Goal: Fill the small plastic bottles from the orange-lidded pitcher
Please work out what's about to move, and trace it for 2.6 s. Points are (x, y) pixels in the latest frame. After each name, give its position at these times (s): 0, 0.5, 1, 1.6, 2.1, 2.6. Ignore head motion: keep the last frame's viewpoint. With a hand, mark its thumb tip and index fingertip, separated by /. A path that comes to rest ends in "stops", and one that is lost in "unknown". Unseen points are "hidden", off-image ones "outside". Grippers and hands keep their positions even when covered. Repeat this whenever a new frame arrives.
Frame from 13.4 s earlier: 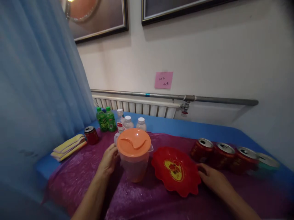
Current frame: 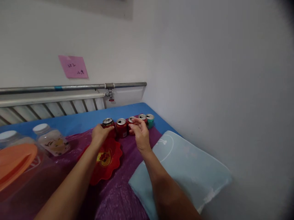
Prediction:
red can with black rim: (108, 126) (110, 129) (104, 131) stops
small clear bottle with white cap and yellow-patterned label: (52, 140) (52, 140) (52, 140) (52, 140) (26, 111) (92, 154)
left hand: (112, 125)/(107, 127) (113, 130)/(107, 129) (85, 154)/(85, 141) unknown
right hand: (131, 124)/(134, 119) (129, 125)/(132, 120) (126, 126)/(130, 122) (126, 127)/(129, 124) (124, 129)/(128, 124) (98, 162)/(94, 138)

